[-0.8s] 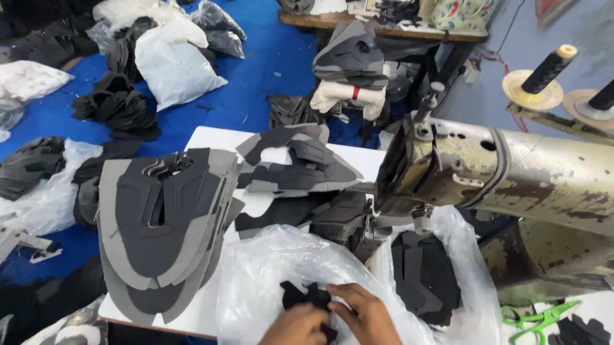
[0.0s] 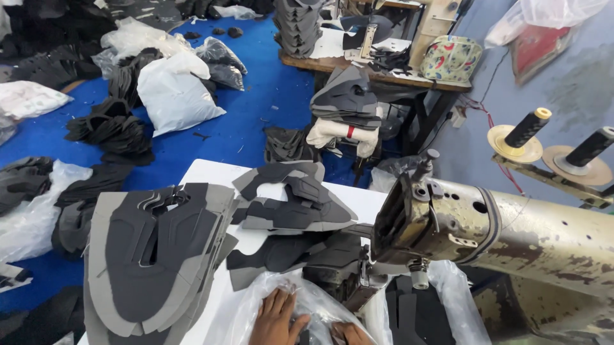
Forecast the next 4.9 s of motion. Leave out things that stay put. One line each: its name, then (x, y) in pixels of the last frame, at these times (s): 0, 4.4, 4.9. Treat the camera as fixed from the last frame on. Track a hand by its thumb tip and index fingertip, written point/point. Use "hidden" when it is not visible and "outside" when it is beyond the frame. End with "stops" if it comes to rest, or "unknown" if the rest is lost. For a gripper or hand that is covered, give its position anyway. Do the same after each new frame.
loose pile of black and gray shoe uppers: (291, 209) (293, 184) (289, 146)
left hand: (305, 316)/(291, 292) (291, 230)/(288, 218) (285, 228)/(276, 208)

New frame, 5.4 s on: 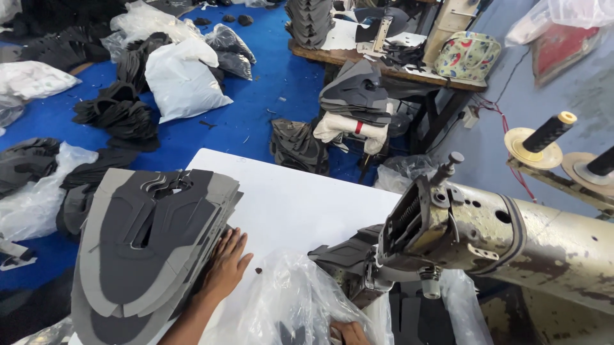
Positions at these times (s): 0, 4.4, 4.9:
left hand: (251, 253)/(243, 232) (324, 313)/(311, 285) (325, 315)/(311, 289)

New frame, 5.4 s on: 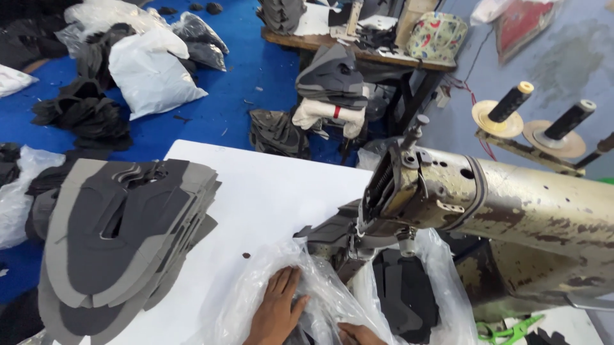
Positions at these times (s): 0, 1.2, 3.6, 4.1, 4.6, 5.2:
clear plastic bag of black pieces: (293, 302) (275, 302) (246, 308) stops
green-handled thread snips: hidden (426, 330) hidden hidden hidden outside
left hand: (306, 298)/(295, 270) (300, 298)/(285, 261) outside/(296, 333) (311, 333)/(312, 308) (299, 333)/(305, 323) outside/(316, 320)

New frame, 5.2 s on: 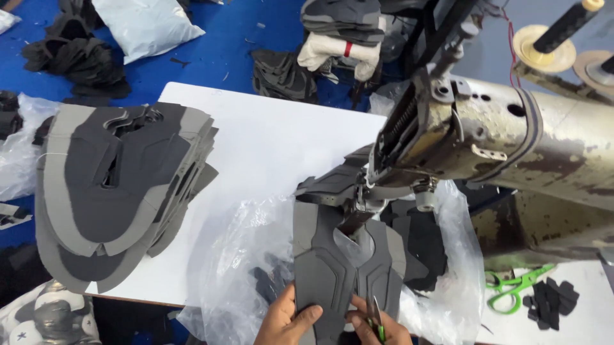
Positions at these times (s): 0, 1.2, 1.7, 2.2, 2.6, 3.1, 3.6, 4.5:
black and gray shoe upper: (343, 283) (343, 279) (352, 278) (355, 277) (354, 277) (355, 279) (355, 277) (360, 285)
green-handled thread snips: (376, 321) (427, 334) (432, 322) (433, 320) (431, 319) (431, 320) (415, 330) (398, 331)
left hand: (320, 306)/(321, 279) (331, 309)/(333, 291) (330, 293)/(327, 283) (333, 293)/(329, 285) (332, 293)/(329, 282) (333, 294)/(331, 288) (340, 305)/(335, 286) (336, 279)/(328, 288)
right hand: (366, 313)/(365, 299) (377, 318)/(388, 301) (394, 312)/(403, 286) (396, 310)/(407, 285) (395, 308)/(405, 284) (397, 308)/(408, 284) (400, 305)/(419, 290) (368, 330)/(377, 308)

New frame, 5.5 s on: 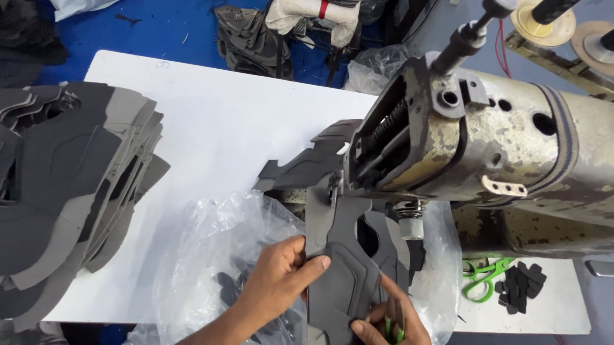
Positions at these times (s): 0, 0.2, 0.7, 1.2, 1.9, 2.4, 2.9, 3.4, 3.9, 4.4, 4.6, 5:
black and gray shoe upper: (345, 273) (349, 258) (344, 231) (345, 215) (339, 195) (315, 204) (304, 205) (309, 208) (322, 203) (334, 200) (332, 187) (329, 194)
green-handled thread snips: (394, 324) (395, 309) (393, 277) (394, 258) (386, 227) (374, 226) (382, 225) (377, 227) (356, 276) (410, 272) (430, 245) (427, 237)
left hand: (326, 260)/(322, 269) (329, 241)/(326, 248) (328, 212)/(323, 220) (322, 248)/(312, 213) (325, 205)/(317, 190) (325, 188)/(337, 182) (325, 221)/(330, 185) (327, 212)/(333, 172) (325, 193)/(336, 163) (323, 213)/(326, 192) (327, 213)/(325, 186) (324, 209)/(318, 184)
right hand: (357, 316)/(385, 274) (358, 303)/(386, 260) (356, 276)/(386, 235) (357, 257)/(387, 219) (355, 228)/(366, 236) (337, 228)/(355, 205) (351, 226)/(360, 205) (347, 224)/(358, 202) (347, 273)/(329, 265) (387, 251)/(401, 254) (398, 231)/(402, 232) (399, 226)/(399, 228)

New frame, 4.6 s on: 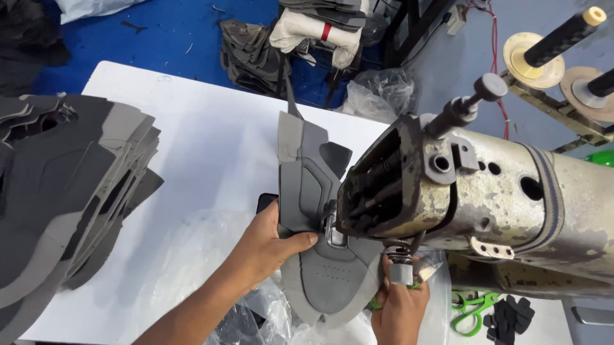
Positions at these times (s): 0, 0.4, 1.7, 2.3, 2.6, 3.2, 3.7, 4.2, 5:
black and gray shoe upper: (321, 230) (318, 236) (305, 258) (305, 258) (305, 258) (305, 258) (305, 258) (290, 234) (301, 202)
black and gray shoe upper: (331, 153) (331, 153) (296, 141) (240, 110) (238, 133) (258, 116) (271, 121) stops
green-handled thread snips: (418, 278) (416, 270) hidden (341, 306) (243, 241) (247, 247) (383, 305) (387, 280) (432, 292)
left hand: (317, 243)/(317, 214) (315, 238)/(310, 210) (274, 163)/(272, 156) (176, 181)/(159, 138) (152, 217)/(138, 198) (153, 180)/(152, 160) (292, 290)/(281, 317) (311, 247)/(311, 257) (317, 214)/(321, 224)

